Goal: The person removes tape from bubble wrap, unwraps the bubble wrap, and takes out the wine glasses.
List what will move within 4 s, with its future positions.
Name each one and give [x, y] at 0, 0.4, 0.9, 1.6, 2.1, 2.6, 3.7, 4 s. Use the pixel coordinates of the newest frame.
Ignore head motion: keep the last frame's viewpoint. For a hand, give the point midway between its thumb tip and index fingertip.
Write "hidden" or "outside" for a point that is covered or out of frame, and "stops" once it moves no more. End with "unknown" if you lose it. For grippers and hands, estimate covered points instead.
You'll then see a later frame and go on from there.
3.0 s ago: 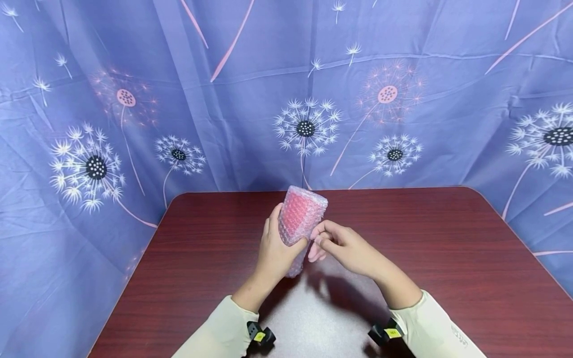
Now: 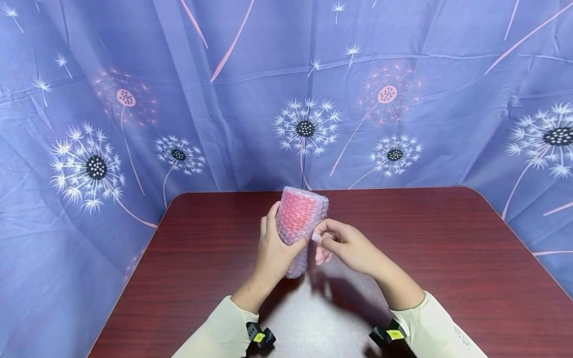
bubble-wrapped red wine glass: [298, 232] [295, 231] [295, 231] [296, 232] [302, 238] [306, 245] [313, 262] [307, 264]
piece of clear tape: [316, 238] [316, 235] [321, 228] [327, 221] [329, 223] [329, 230] [313, 239] [302, 239]
left hand: [296, 220] [294, 219] [294, 216] [295, 216] [299, 223] [302, 231] [306, 240] [294, 238]
right hand: [317, 241] [319, 237] [323, 229] [327, 218] [330, 224] [329, 228] [315, 240] [304, 240]

